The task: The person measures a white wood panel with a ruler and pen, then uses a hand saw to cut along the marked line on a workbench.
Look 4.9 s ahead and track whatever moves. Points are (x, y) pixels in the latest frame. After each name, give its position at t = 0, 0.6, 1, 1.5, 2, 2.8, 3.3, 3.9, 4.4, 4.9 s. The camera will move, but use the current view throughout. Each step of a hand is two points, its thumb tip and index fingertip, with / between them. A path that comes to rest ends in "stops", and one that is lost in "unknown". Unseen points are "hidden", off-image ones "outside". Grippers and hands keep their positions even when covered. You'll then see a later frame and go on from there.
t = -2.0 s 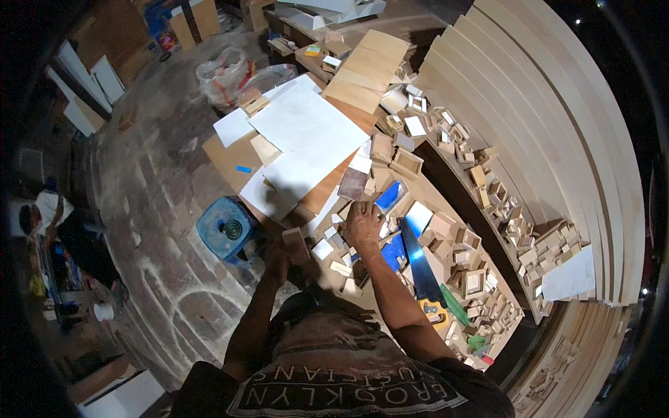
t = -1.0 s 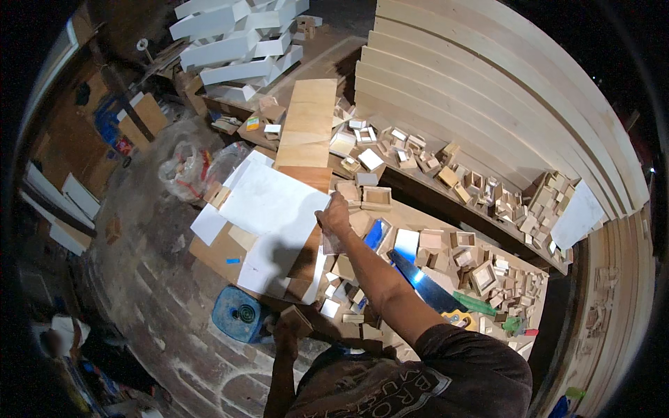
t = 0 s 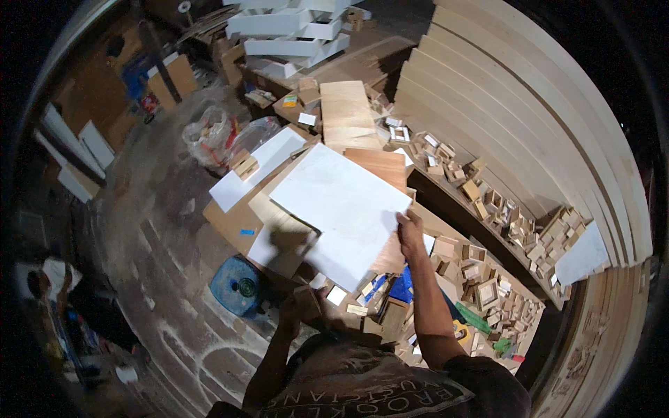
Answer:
white L-shaped panel: (343, 209) (380, 247) (367, 234) (361, 203) (342, 202) (342, 202) (342, 202) (355, 205) (420, 240) (528, 344)
small open wooden box: (306, 303) (307, 298) (290, 294) (297, 288) (267, 264) (271, 285) (268, 302) (289, 283) (331, 276) (393, 307)
reddish-brown plywood sheet: (380, 172) (428, 207) (415, 195) (403, 175) (374, 215) stops
long light plywood board: (348, 117) (383, 131) (369, 121) (361, 111) (353, 119) stops
pale yellowish plywood sheet: (274, 204) (274, 204) (274, 204) (274, 204) (287, 199) (277, 185) (275, 192) (294, 186) stops
left hand: (304, 301)/(305, 293) (310, 294)/(313, 286) (288, 294)/(286, 287) (298, 287)/(293, 280) (265, 261)/(266, 257) (273, 279)/(269, 273) (265, 301)/(261, 292) (285, 287)/(283, 274) (326, 280)/(324, 264) (391, 309)/(393, 293)
right hand: (396, 214)/(394, 210) (443, 265)/(441, 261) (427, 248)/(426, 247) (415, 213)/(423, 211) (293, 243)/(293, 219) (269, 220)/(266, 212) (284, 228)/(289, 216) (387, 217)/(410, 205) (450, 265)/(444, 271) (502, 371)/(495, 371)

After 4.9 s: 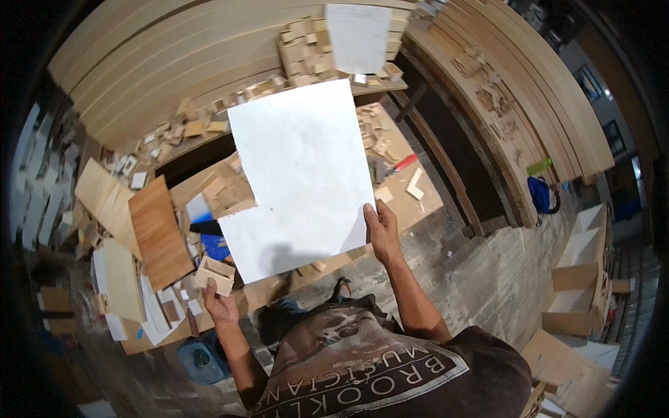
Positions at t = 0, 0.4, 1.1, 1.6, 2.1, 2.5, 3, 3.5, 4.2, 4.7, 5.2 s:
white L-shaped panel: (303, 176) (424, 183) (323, 207) (294, 215) (398, 166) (428, 161) (416, 157) (315, 202) (259, 295) (267, 293) (255, 258)
small open wooden box: (215, 276) (292, 258) (255, 289) (253, 303) (271, 268) (356, 228) (387, 226) (308, 302) (289, 365) (289, 365) (272, 338)
red utility knife: (402, 164) (402, 164) (402, 164) (402, 164) (402, 164) (402, 164) (402, 164) (392, 170) (381, 179) (284, 211) (301, 188)
left hand: (209, 281)/(207, 268) (291, 263)/(283, 244) (253, 292)/(246, 278) (253, 305)/(246, 292) (266, 272)/(261, 258) (359, 234)/(349, 218) (395, 226)/(374, 216) (312, 308)/(289, 299) (289, 370)/(274, 365) (288, 369)/(277, 361) (269, 344)/(258, 332)
right hand: (367, 204)/(362, 212) (454, 222)/(445, 221) (373, 212)/(371, 221) (348, 214)/(348, 222) (443, 185)/(434, 191) (460, 178)/(458, 185) (421, 165)/(417, 171) (404, 169)/(400, 161) (392, 187)/(389, 177) (299, 221)/(290, 211) (406, 202)/(412, 190)

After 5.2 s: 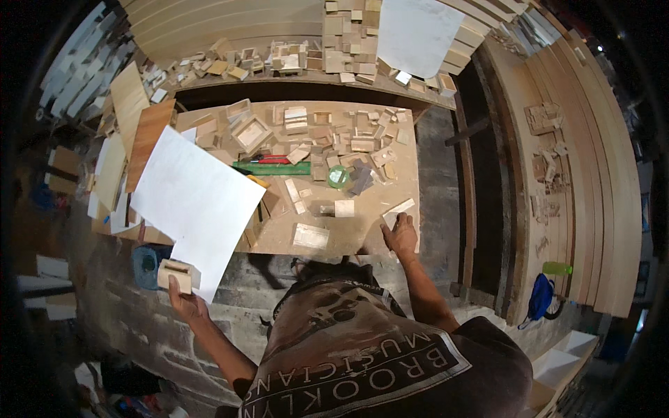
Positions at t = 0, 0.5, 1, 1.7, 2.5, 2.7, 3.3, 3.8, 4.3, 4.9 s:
white L-shaped panel: (199, 204) (217, 216) (282, 209) (198, 167) (201, 163) stops
small open wooden box: (178, 276) (205, 298) (248, 279) (205, 250) (279, 230) (287, 230) (293, 222) stops
L-shaped wooden piece: (397, 211) (373, 199) stops
flat rectangular wooden block: (310, 236) (310, 236) hidden hidden (311, 238) (313, 234) (322, 226) stops
left hand: (168, 279)/(173, 265) (198, 305)/(195, 292) (249, 282)/(240, 268) (204, 249)/(200, 236) (290, 238)/(274, 221) (295, 238)/(278, 218) (302, 234)/(295, 223) (298, 238)/(295, 230) stops
right hand: (385, 226)/(398, 218) (375, 209)/(381, 197) (342, 209)/(335, 193) (239, 168)/(246, 154) (317, 256)/(316, 230) (324, 249)/(316, 228) (332, 245)/(332, 227) (336, 247)/(335, 227) stops

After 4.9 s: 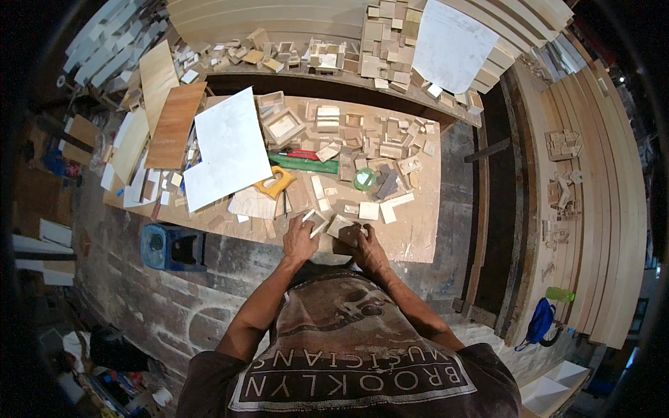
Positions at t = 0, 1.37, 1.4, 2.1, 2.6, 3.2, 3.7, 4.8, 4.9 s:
small open wooden box: (315, 223) (316, 218) (316, 218) (319, 220) (320, 210) (321, 212) (320, 197) (348, 219) (354, 227)
left hand: (317, 236)/(312, 225) (316, 234)/(320, 209) (316, 234)/(321, 210) (319, 227)/(315, 209) (323, 212)/(320, 203) (316, 213)/(311, 205) (301, 214)/(301, 205) (242, 193)/(252, 197) (258, 205)/(263, 209)
right hand: (354, 250)/(357, 228) (360, 253)/(364, 227) (359, 253)/(365, 227) (344, 245)/(344, 224) (321, 230)/(327, 207) (326, 221)/(331, 217) (327, 205)/(330, 204) (351, 231)/(348, 231) (355, 239)/(353, 239)

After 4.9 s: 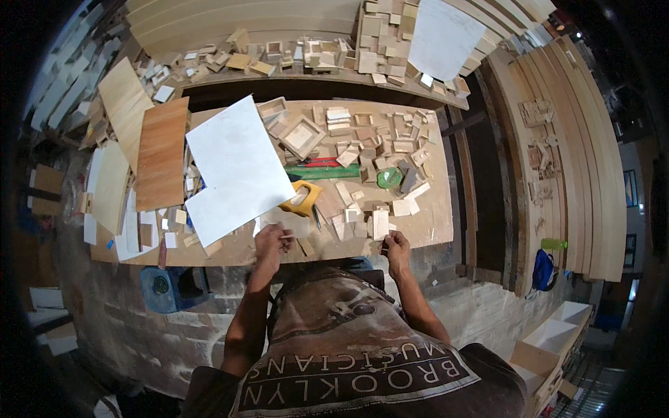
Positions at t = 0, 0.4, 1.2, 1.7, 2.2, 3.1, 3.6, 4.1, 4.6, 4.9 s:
small open wooden box: (380, 225) (362, 242) (362, 242) (350, 242) (342, 237) (340, 236) (340, 223) (342, 228) stops
small thin wood piece: hidden (323, 217) (332, 234) (342, 242) (336, 235) (333, 235) (329, 231) (333, 227) stops
left hand: (280, 224)/(285, 226) (345, 230)/(331, 209) (337, 238)/(328, 231) (346, 243)/(340, 235) (343, 237)/(337, 229) (345, 238)/(339, 224) (337, 235)/(329, 225) (339, 234)/(330, 220) (333, 233)/(326, 218) (332, 233)/(325, 218)
right hand: (384, 235)/(382, 236) (374, 247)/(370, 244) (373, 248)/(367, 237) (357, 245)/(349, 239) (348, 249)/(347, 230) (347, 248)/(343, 232) (352, 224)/(349, 209) (349, 224)/(350, 212) (353, 228)/(349, 221) (351, 228)/(347, 219)

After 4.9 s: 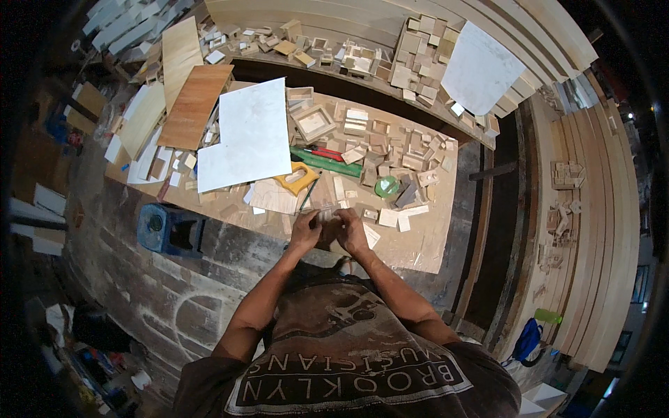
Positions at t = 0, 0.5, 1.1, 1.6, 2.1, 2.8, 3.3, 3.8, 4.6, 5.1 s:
small open wooden box: (328, 224) (324, 225) (323, 223) (313, 231) (314, 231) (312, 233) (313, 234) (313, 233) stops
small thin wood piece: (322, 216) hidden hidden (305, 223) (306, 221) hidden hidden hidden hidden hidden
left hand: (319, 225)/(318, 209) (322, 223)/(317, 210) (310, 225)/(307, 222) (307, 228)/(305, 220) (309, 229)/(305, 214) (308, 230)/(307, 215) (307, 222)/(303, 214) stops
right hand: (336, 225)/(336, 214) (331, 228)/(335, 214) (335, 223)/(335, 214) (315, 225)/(316, 217) (313, 225)/(315, 218) (312, 225)/(314, 222) (311, 224)/(312, 219) (312, 225)/(312, 223) (324, 235)/(331, 214) (322, 227)/(325, 217)

